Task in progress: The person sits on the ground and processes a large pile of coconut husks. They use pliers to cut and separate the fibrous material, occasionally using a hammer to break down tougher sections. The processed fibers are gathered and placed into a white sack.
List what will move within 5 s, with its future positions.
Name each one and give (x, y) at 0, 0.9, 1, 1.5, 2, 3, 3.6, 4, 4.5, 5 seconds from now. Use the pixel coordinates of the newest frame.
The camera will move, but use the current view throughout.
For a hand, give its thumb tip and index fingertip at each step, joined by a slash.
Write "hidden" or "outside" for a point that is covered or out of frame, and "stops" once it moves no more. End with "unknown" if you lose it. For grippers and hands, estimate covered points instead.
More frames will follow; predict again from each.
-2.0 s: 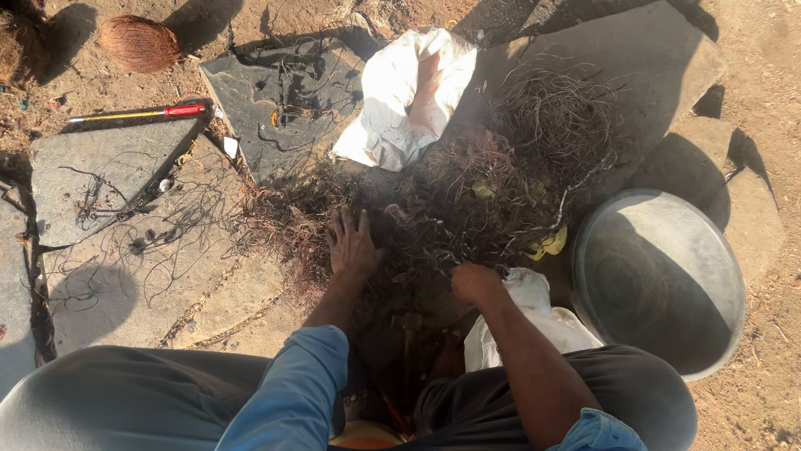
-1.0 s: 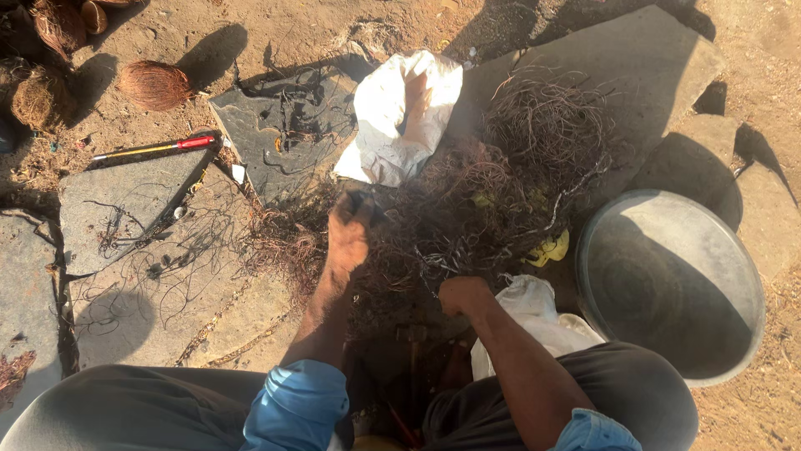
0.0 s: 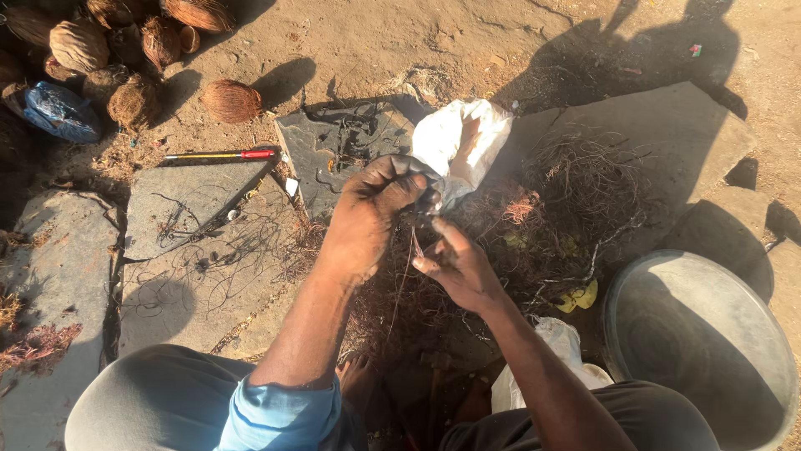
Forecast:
wooden-handled hammer: (437, 373) (444, 364) (445, 363) (449, 358) (462, 381) (519, 360) (470, 359) (474, 326) (485, 327) (483, 295)
small charred black clump of strands: (421, 195) (372, 130) (371, 131) (321, 154) (284, 226) (285, 306) (294, 299) (311, 291) (299, 293) (298, 305)
left hand: (417, 180)/(420, 178) (367, 110)/(373, 109) (377, 113)/(381, 109) (323, 159)/(333, 158) (287, 226)/(295, 224) (281, 321)/(279, 309) (283, 316)/(284, 307) (316, 292)/(311, 281) (443, 319)/(448, 317) (305, 274)/(312, 266)
right hand: (419, 264)/(430, 222) (411, 285)/(415, 272) (404, 316)/(410, 312) (433, 389)/(449, 390) (472, 381)/(488, 379) (480, 346)/(484, 332) (518, 384)/(506, 368) (501, 358)/(503, 336) (514, 356)/(512, 333) (486, 330)/(488, 321)

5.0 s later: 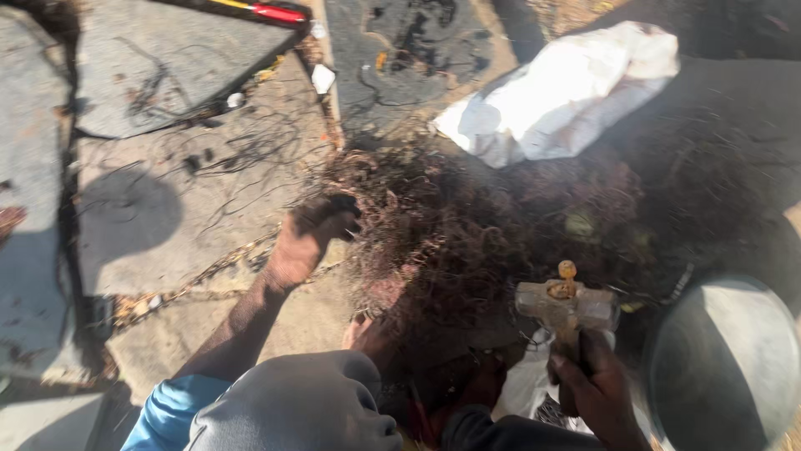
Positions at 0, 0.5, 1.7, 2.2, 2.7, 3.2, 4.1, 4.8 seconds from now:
wooden-handled hammer: (566, 313) (345, 255) (341, 237) (321, 242) (307, 247) (348, 236) (337, 210) (351, 229)
small charred black clump of strands: (319, 236) (312, 241) (311, 237) (287, 243) (293, 246) (318, 225) (328, 238) (328, 237)
left hand: (347, 223)/(356, 210) (304, 249)/(305, 235) (300, 256)/(298, 232) (279, 261)/(277, 243) (288, 261)/(282, 239) (303, 255)/(298, 230) (318, 281)/(321, 260) (308, 257)/(301, 233)
right hand: (554, 352)/(553, 333) (356, 287)/(367, 284) (346, 260)/(365, 259) (332, 270)/(350, 262) (325, 269)/(341, 264) (353, 265)/(364, 273) (343, 240)/(362, 232) (354, 259)/(373, 261)

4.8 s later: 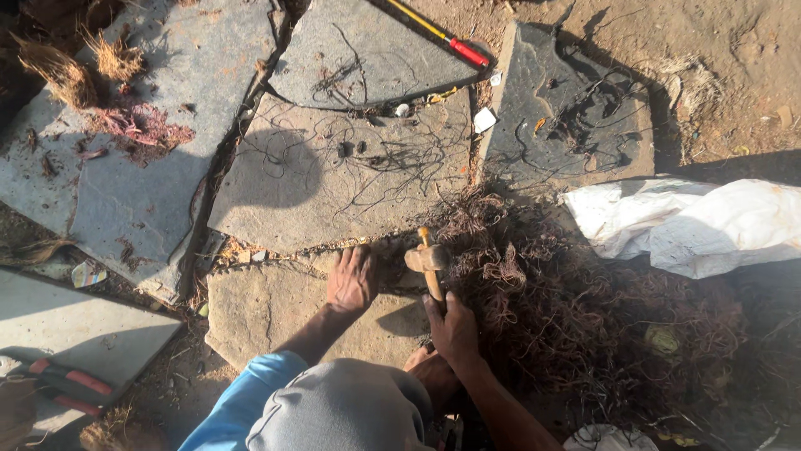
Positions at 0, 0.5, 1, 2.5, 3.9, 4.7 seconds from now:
wooden-handled hammer: (429, 267) (396, 305) (436, 289) (422, 272) (355, 313) (374, 322)
small charred black clump of strands: (390, 263) (369, 255) (398, 252) (364, 248) (464, 240) hidden
left hand: (371, 276)/(372, 252) (360, 257)/(363, 249) (387, 264)/(390, 245) (359, 241)/(357, 231) (475, 272)/(479, 238) (534, 339)/(532, 315)
right hand: (424, 297)/(438, 304) (406, 319)/(418, 309) (429, 322)/(435, 328) (416, 298)/(429, 304) (362, 326)/(363, 309) (563, 344)/(567, 337)

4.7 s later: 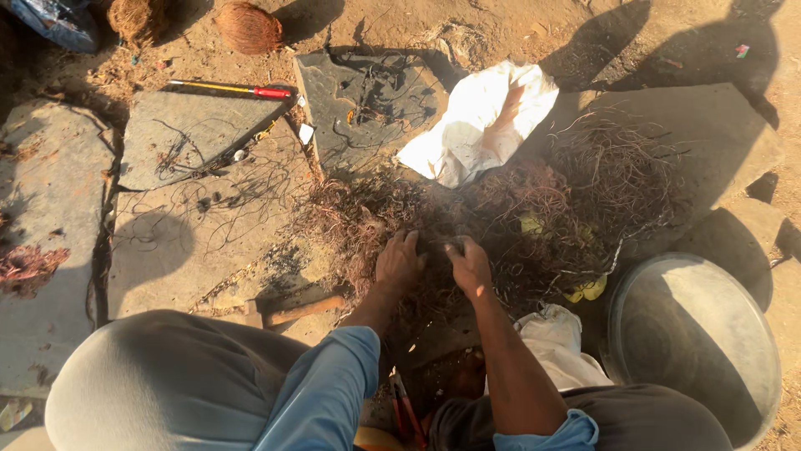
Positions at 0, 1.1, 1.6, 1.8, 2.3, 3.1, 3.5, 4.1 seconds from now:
tangled pile of reddish-brown wiry strands: (469, 219) (475, 216) (488, 208) (483, 210) stops
left hand: (425, 254)/(416, 237) (423, 235)/(425, 229) (366, 195)/(371, 196) (364, 181)/(367, 182) (411, 206)/(391, 178) (393, 247)/(385, 188) (397, 244)/(388, 187) (406, 235)/(392, 194)
right hand: (449, 245)/(454, 240) (460, 227)/(470, 224) (434, 245)/(454, 191) (439, 234)/(444, 211) (456, 225)/(472, 209) (451, 209)/(465, 210) (528, 183)/(534, 186) (598, 195)/(592, 192)

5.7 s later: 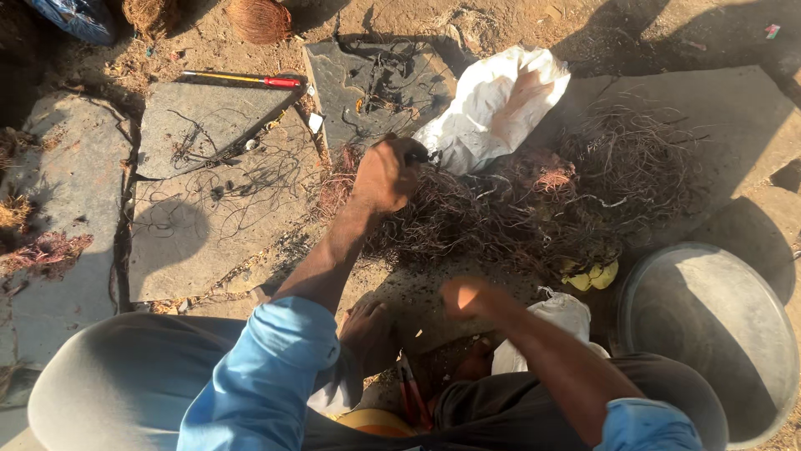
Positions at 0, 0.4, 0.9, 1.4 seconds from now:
wooden-handled hammer: (260, 298) (260, 298) (263, 309) (441, 296)
small black charred piece: (421, 155) (381, 138) (349, 120) (443, 225)
left hand: (411, 155)/(425, 155) (359, 138)/(367, 142) (328, 122)/(338, 114) (432, 227)/(441, 212)
right hand: (439, 307)/(437, 308) (332, 312)/(327, 304) (285, 324)/(292, 315) (461, 327)/(475, 320)

